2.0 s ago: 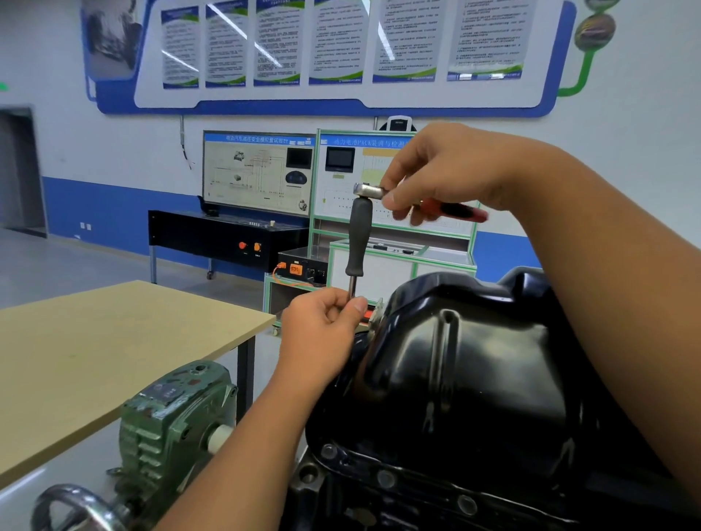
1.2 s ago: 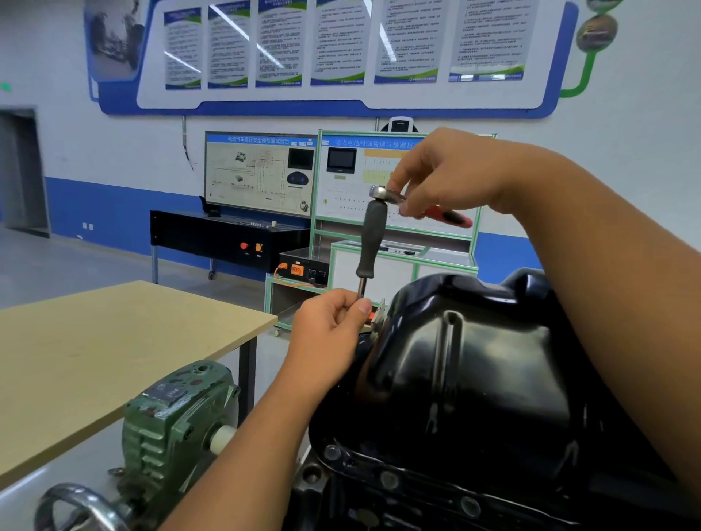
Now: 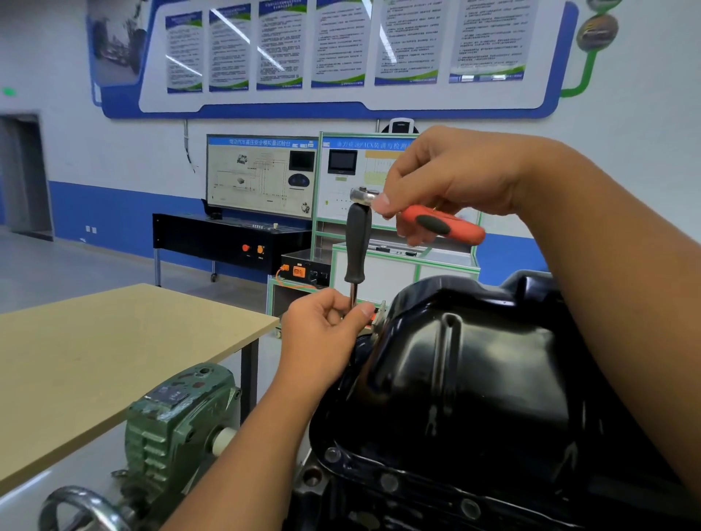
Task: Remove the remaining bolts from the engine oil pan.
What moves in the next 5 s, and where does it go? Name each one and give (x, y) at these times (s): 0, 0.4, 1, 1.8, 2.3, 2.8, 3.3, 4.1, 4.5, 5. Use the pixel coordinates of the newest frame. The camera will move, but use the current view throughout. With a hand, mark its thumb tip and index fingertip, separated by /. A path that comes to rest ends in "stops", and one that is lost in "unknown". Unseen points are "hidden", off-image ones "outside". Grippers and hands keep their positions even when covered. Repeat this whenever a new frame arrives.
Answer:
red-handled ratchet wrench: (416, 217) (442, 218) (413, 208) (441, 215) (410, 210) (406, 209) (412, 213) (435, 212) (421, 210) (424, 208)
right hand: (376, 222)/(398, 221) (383, 227)/(393, 221) (380, 210)/(381, 200) (390, 218)/(378, 193) (378, 210)/(370, 188) (380, 204)/(370, 185) (381, 210)/(371, 187) (385, 217)/(373, 190) (397, 215)/(388, 192) (391, 212)/(397, 209)

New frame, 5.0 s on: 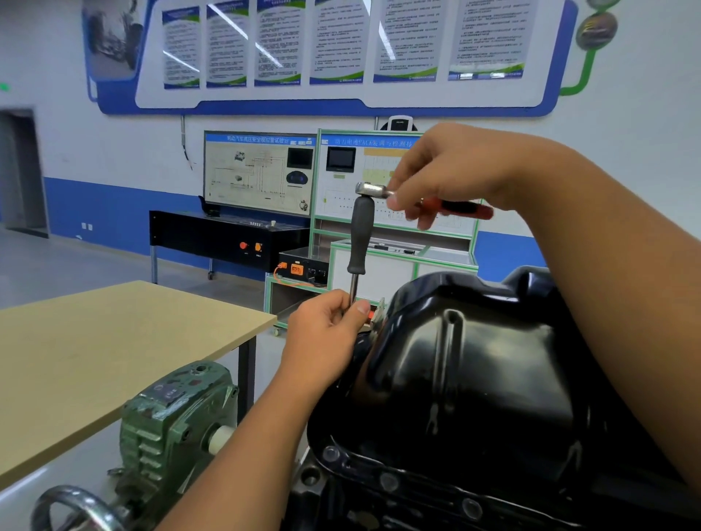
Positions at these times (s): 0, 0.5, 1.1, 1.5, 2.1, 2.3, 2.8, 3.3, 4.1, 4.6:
red-handled ratchet wrench: (425, 203) (418, 198) (442, 220) (437, 208) (419, 202) (438, 217) (453, 223) (443, 223) (451, 220) (448, 212)
black-handled socket driver: (358, 252) (358, 252) (372, 258) (364, 255) (358, 254) (370, 257) (372, 258) (369, 257) stops
left hand: (364, 301)/(341, 330) (357, 300)/(367, 324) (374, 309)/(346, 329) (367, 305)/(349, 332) (366, 299)/(352, 330) (372, 303)/(349, 335) (375, 302)/(366, 325) (373, 303)/(354, 329) (360, 297)/(368, 309) (364, 295)/(362, 309)
right hand: (391, 207)/(397, 204) (403, 211)/(396, 207) (381, 219)/(383, 214) (379, 210)/(382, 208) (365, 197)/(380, 207) (371, 211)/(408, 210) (369, 213)/(402, 215) (367, 204)/(403, 208) (369, 201)/(402, 207) (371, 199)/(388, 205)

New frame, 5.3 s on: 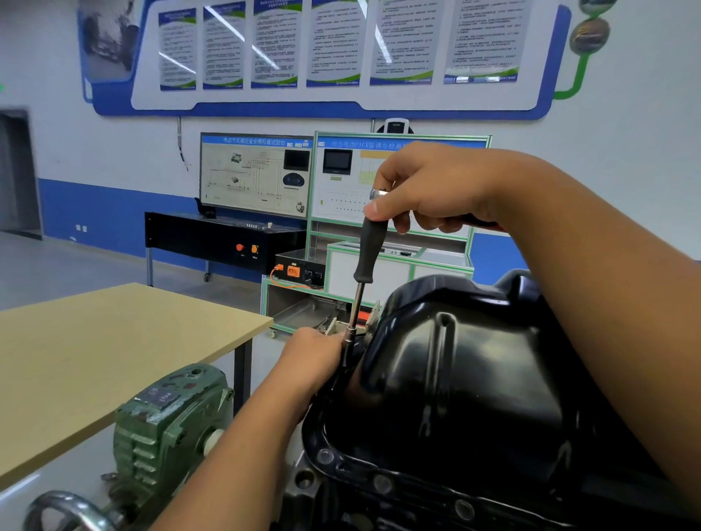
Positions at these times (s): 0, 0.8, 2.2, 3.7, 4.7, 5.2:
red-handled ratchet wrench: (444, 214) (446, 213) (452, 211) (390, 182) (16, 363) outside
black-handled socket driver: (366, 261) (368, 261) (375, 252) (347, 237) outside outside
small chrome socket: (350, 334) (351, 333) (346, 329) (268, 302) outside outside
small metal bolt: hidden hidden (348, 354) hidden hidden outside
left hand: (350, 334)/(340, 355) (347, 338)/(341, 354) (349, 355)/(344, 354) (321, 335)/(333, 338) outside outside
right hand: (369, 212)/(387, 214) (371, 210)/(390, 214) (381, 203)/(399, 209) (374, 184)/(386, 193) (53, 242)/(63, 257) outside

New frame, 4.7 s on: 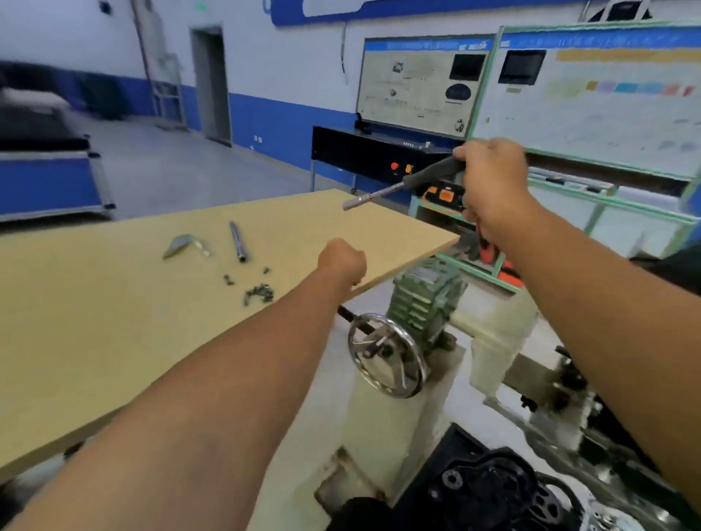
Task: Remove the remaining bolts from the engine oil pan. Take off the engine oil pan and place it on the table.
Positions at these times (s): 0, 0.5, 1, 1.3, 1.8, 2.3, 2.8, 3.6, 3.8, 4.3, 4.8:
red-handled ratchet wrench: (478, 224) (359, 285) (369, 295) (366, 280) (309, 285) (293, 292) (297, 282) stops
black-handled socket driver: (412, 181) (309, 243) (318, 260) (316, 251) (269, 250) (301, 253) (313, 271) (309, 286) stops
small chrome socket: (354, 203) (244, 252) (256, 268) hidden hidden hidden hidden (235, 279) (235, 281) (235, 289) hidden
left hand: (356, 254)/(355, 267) (234, 304)/(231, 296) (274, 277)/(271, 255) (284, 264)/(282, 271) (247, 273)/(249, 281) (278, 272)/(271, 284) (202, 289)/(209, 284) (231, 284)/(223, 283) (255, 296)/(245, 287) (455, 208)/(426, 188) outside
right hand: (458, 148)/(463, 159) (350, 231)/(347, 236) (357, 247)/(355, 251) (357, 238)/(346, 236) (317, 268)/(316, 256) (310, 236)/(299, 253) (312, 270)/(316, 269) (334, 292)/(331, 288) (336, 296)/(332, 293) (469, 171)/(470, 163) outside

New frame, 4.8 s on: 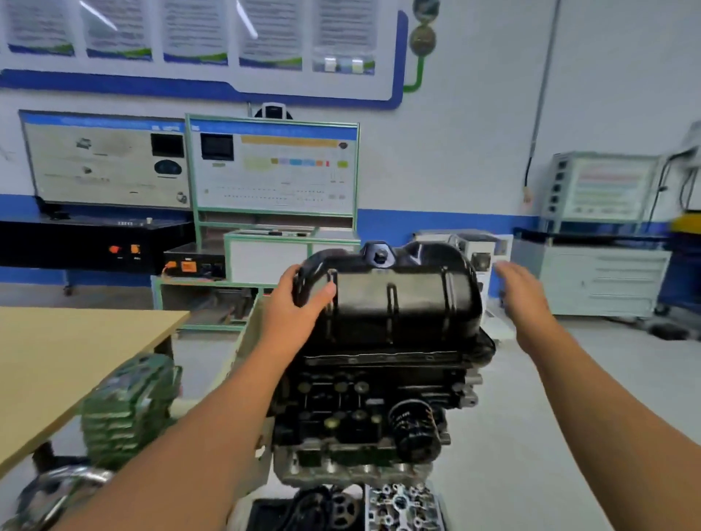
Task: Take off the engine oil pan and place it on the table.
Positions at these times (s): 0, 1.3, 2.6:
black engine oil pan: (391, 303) (226, 261) (4, 410)
left hand: (332, 286)/(306, 268) (52, 230)/(87, 274) outside
right hand: (494, 265)/(488, 267) (260, 214)/(261, 214) outside/(39, 348)

